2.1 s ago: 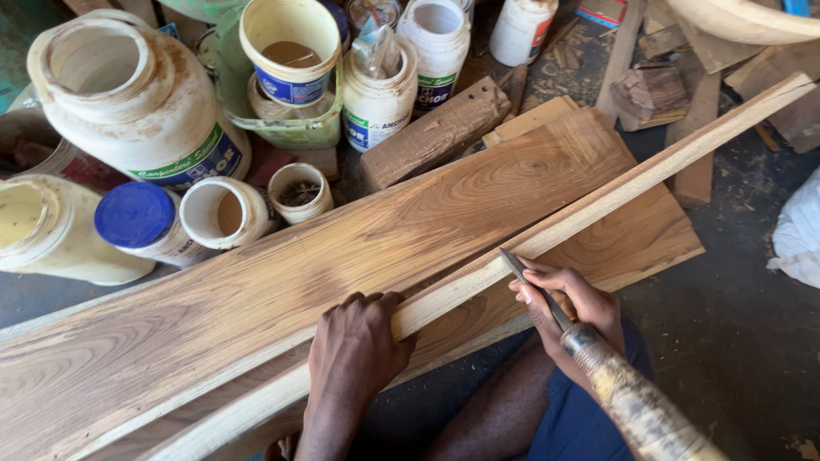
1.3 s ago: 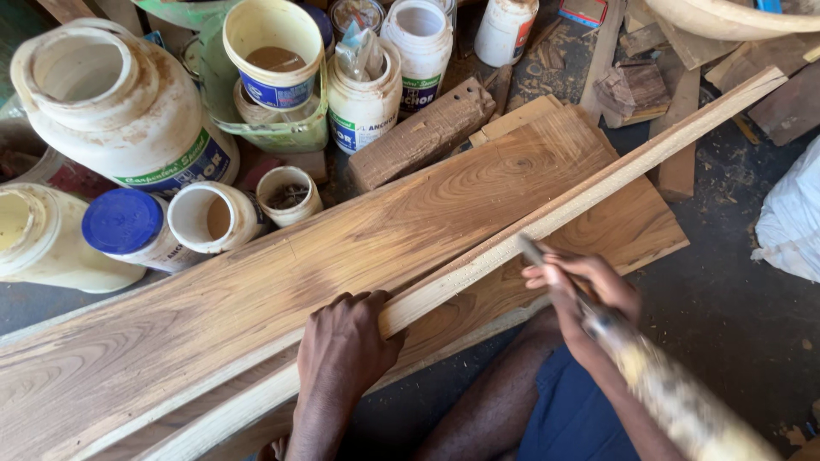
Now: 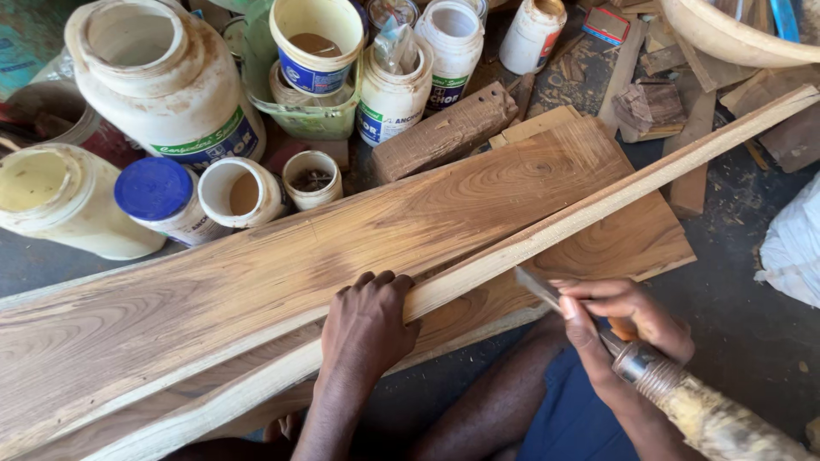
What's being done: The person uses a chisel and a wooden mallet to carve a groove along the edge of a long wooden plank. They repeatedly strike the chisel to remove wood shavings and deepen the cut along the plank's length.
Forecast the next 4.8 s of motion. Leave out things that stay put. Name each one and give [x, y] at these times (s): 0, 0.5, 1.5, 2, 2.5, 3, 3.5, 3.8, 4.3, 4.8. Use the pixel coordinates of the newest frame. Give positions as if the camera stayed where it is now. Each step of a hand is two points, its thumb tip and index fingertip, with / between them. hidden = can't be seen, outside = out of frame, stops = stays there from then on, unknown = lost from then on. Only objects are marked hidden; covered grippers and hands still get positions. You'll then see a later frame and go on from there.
wooden-handled chisel: [659, 380] [600, 342] [628, 343] [593, 337] [600, 340] [623, 367] [591, 362] [615, 359] [603, 355] [615, 355]
left hand: [412, 325]/[404, 289] [413, 320]/[403, 289] [407, 321]/[405, 294] [394, 314]/[403, 292] [411, 316]/[402, 289] [408, 320]/[402, 291] [412, 320]/[403, 288] [412, 320]/[402, 293] [412, 320]/[401, 291] [407, 325]/[402, 288]
right hand: [570, 308]/[589, 312] [502, 287]/[525, 296] [560, 266]/[564, 266] [503, 273]/[504, 269] [512, 276]/[520, 278] [557, 288]/[565, 294] [517, 301]/[525, 306] [552, 300]/[545, 283] [525, 287]/[529, 291] [560, 283]/[563, 278]

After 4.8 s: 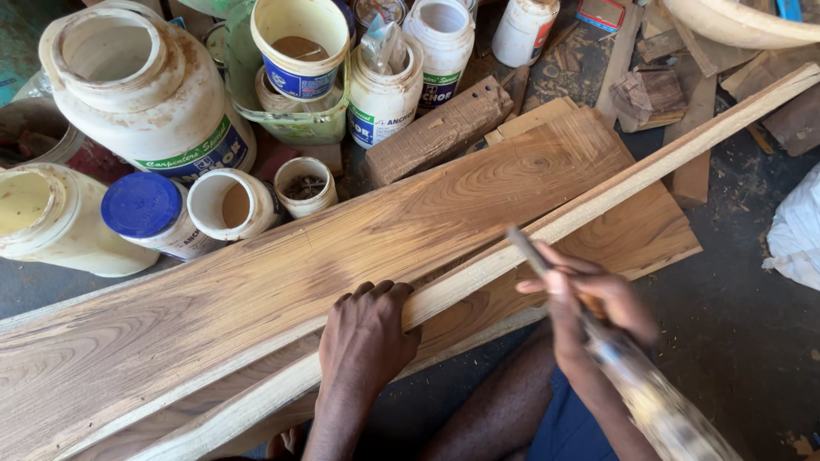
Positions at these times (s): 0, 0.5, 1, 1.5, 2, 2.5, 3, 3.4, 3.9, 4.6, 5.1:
wooden-handled chisel: [624, 364] [601, 355] [605, 350] [622, 360] [606, 359] [617, 362] [633, 384] [624, 378] [623, 355] [610, 343] [635, 354]
right hand: [564, 288]/[567, 282] [510, 283]/[519, 287] [516, 272]/[522, 278] [554, 283]/[558, 284] [523, 287]/[535, 293] [543, 288]/[544, 293] [575, 299]/[583, 305] [548, 318]/[551, 290] [540, 274]/[543, 283] [522, 268]/[529, 271] [552, 272]/[553, 278]

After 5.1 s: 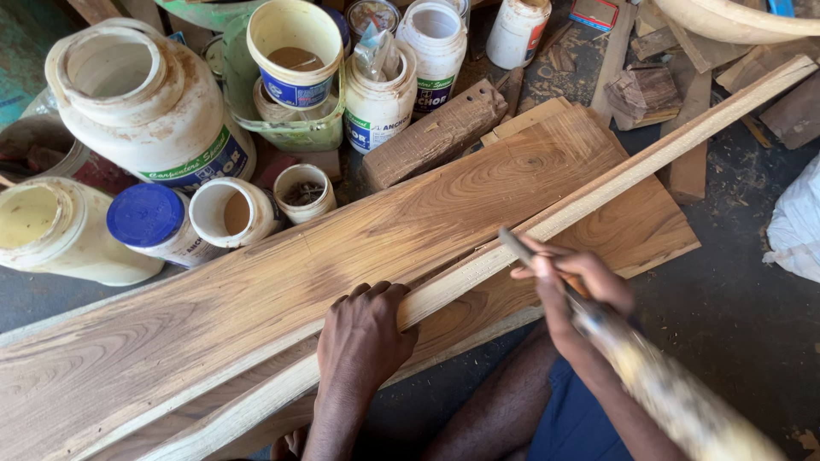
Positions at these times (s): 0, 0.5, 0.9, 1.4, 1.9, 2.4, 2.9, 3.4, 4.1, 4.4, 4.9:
wooden-handled chisel: [623, 348] [629, 363] [626, 362] [619, 350] [622, 348] [611, 336] [622, 344] [613, 352] [593, 389] [590, 379] [601, 373]
left hand: [410, 332]/[396, 302] [472, 300]/[465, 229] [472, 300]/[472, 239] [467, 302]/[464, 247] [468, 307]/[464, 254] [469, 303]/[465, 247] [466, 305]/[462, 251] [466, 302]/[464, 248] [416, 341]/[413, 268] [347, 385]/[330, 338] [394, 351]/[373, 305]
right hand: [542, 271]/[543, 277] [571, 286]/[575, 288] [564, 290]/[563, 279] [531, 281]/[540, 287] [558, 266]/[564, 264] [524, 265]/[528, 269] [548, 272]/[551, 265] [531, 279]/[536, 285] [555, 326]/[562, 328] [545, 321]/[553, 304] [558, 309]/[562, 299]

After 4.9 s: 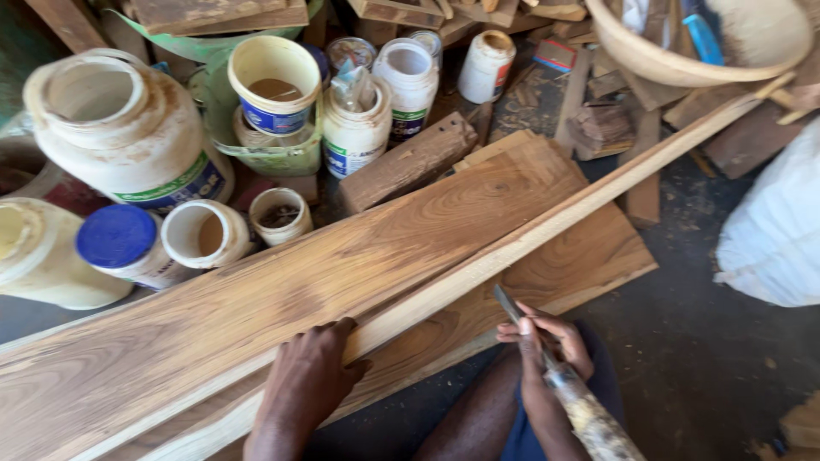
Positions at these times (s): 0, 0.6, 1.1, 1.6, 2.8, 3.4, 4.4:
wooden-handled chisel: [565, 384] [565, 385] [567, 386] [561, 387] [582, 395] [557, 372] [538, 370]
long wooden plank with a pale edge: [436, 295] [452, 285] [451, 280] [452, 281] [461, 282] [463, 291] [456, 290]
left hand: [370, 365]/[351, 320] [358, 367]/[339, 322] [364, 355]/[348, 313] [372, 357]/[358, 313] [401, 354]/[381, 308] [374, 373]/[355, 318] [374, 374]/[358, 319]
right hand: [526, 323]/[530, 313] [525, 324]/[528, 314] [530, 326]/[533, 314] [524, 326]/[529, 316] [541, 328]/[548, 326] [469, 320]/[475, 320] [471, 318]/[472, 315]

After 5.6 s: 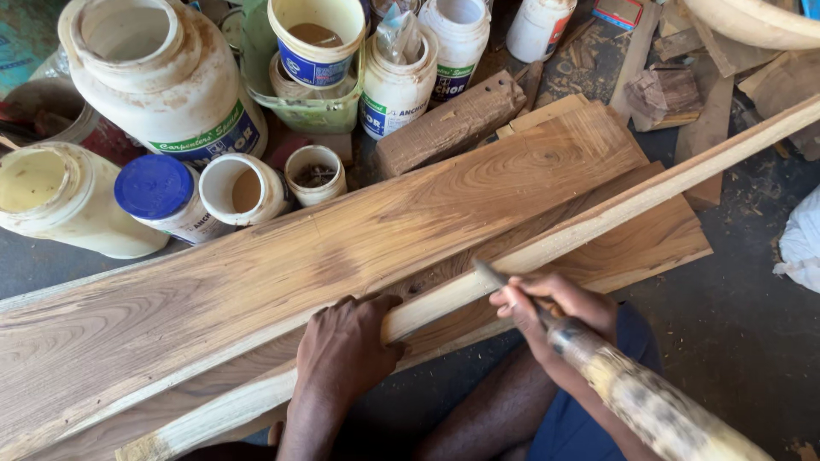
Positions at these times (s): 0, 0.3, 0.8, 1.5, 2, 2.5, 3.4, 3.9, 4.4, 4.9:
wooden-handled chisel: [596, 359] [604, 359] [610, 373] [613, 381] [657, 404] [598, 372] [608, 360] [621, 363] [596, 361] [608, 361]
right hand: [516, 301]/[514, 294] [516, 298]/[516, 289] [538, 313]/[541, 289] [532, 311]/[532, 307] [605, 323]/[610, 316] [529, 319]/[526, 311] [541, 297]/[540, 287] [562, 291]/[560, 292] [523, 298]/[523, 288] [541, 297]/[534, 288]

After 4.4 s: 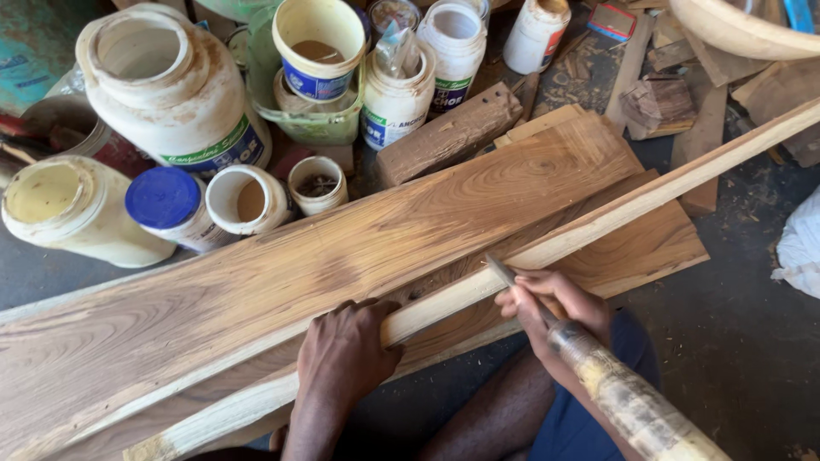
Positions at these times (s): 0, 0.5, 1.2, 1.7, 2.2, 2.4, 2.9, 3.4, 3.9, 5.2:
wooden-handled chisel: [589, 359] [601, 358] [590, 380] [602, 383] [625, 383] [629, 367] [634, 384] [599, 367] [604, 363] [621, 375]
right hand: [518, 298]/[519, 288] [536, 297]/[529, 288] [514, 316]/[517, 308] [547, 337]/[547, 304] [564, 311]/[557, 294] [559, 296]/[556, 286] [590, 306]/[597, 297] [532, 306]/[533, 299] [543, 297]/[538, 283] [548, 297]/[549, 279]

